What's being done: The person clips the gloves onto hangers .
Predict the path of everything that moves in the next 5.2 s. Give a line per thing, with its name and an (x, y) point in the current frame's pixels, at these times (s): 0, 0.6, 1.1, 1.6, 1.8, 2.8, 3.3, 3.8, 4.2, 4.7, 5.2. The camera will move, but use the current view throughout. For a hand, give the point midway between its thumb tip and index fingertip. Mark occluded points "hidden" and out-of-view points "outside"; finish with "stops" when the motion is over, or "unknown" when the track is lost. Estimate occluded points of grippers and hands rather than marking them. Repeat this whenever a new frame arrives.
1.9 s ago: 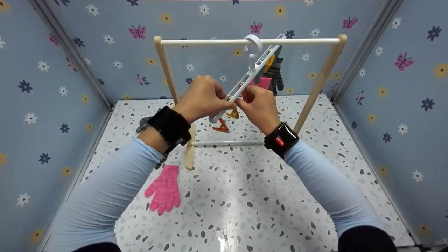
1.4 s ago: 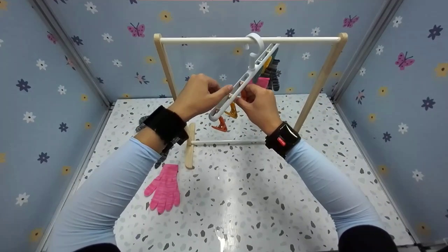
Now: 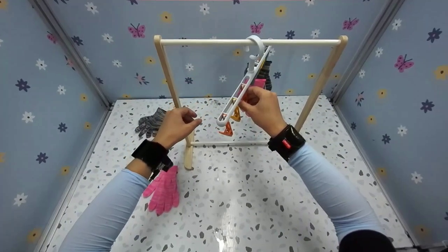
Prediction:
pink knit glove: (165, 190) (165, 190) (165, 190) (165, 190) (165, 190) (165, 190) (165, 190) (164, 189) (166, 186) (170, 179) (178, 171)
left hand: (194, 117) (189, 132) (178, 141) (168, 152) (164, 160) (164, 170) (164, 171) (165, 172) (165, 168) (166, 162) (173, 155)

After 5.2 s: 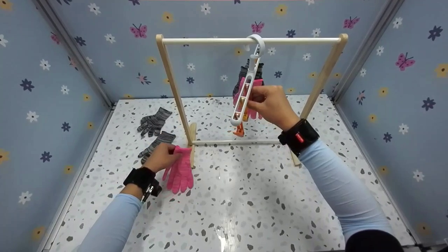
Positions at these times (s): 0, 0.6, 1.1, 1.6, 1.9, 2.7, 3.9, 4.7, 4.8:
pink knit glove: (180, 169) (190, 158) (199, 150) (209, 143) (213, 141) (219, 137) (226, 134) (232, 132) (233, 132)
left hand: (175, 153) (186, 143) (194, 134) (203, 128) (208, 125) (213, 121) (221, 118) (228, 116) (229, 116)
right hand: (238, 97) (243, 97) (245, 97) (246, 96) (247, 95) (245, 95) (245, 91) stops

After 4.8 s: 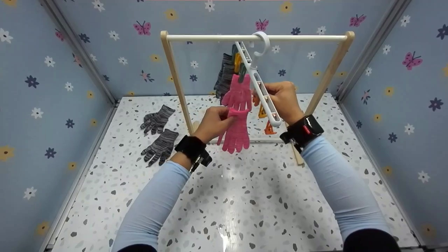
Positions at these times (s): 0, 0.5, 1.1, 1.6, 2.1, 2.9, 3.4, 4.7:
pink knit glove: (236, 131) (240, 129) (244, 127) (248, 126) (251, 126) (252, 125) (255, 128) (255, 131)
left hand: (232, 114) (235, 114) (239, 110) (244, 109) (245, 107) (242, 114) stops
right hand: (249, 90) (248, 89) (248, 89) (249, 89) (249, 90) (249, 94) (251, 92) (239, 109)

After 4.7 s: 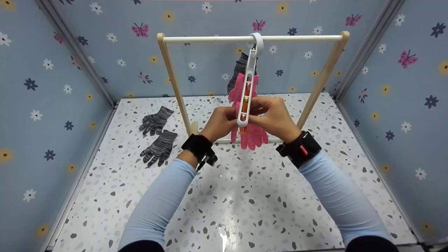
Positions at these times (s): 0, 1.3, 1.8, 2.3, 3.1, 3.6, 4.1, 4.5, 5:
pink knit glove: (252, 130) (249, 119) stops
left hand: (239, 117) (222, 118) (210, 119) (196, 119) (177, 123) (171, 126) (168, 127) (166, 127) (166, 131)

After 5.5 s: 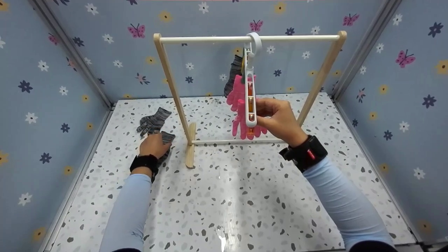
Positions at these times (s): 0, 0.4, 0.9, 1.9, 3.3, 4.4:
gray striped glove: (161, 147) (161, 147) (161, 146) (164, 146) (157, 137) (159, 142)
left hand: (162, 141) (164, 147) (162, 146) (160, 144) (152, 133) (154, 132)

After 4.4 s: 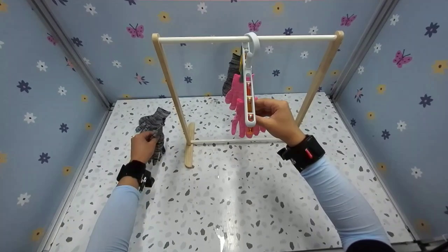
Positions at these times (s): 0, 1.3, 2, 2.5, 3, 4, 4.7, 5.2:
gray striped glove: (158, 141) (166, 139) (169, 141) (173, 141) (180, 139) (195, 138) (201, 137) (208, 137)
left hand: (153, 132) (160, 131) (162, 133) (167, 133) (172, 133) (188, 132) (195, 131) (202, 132)

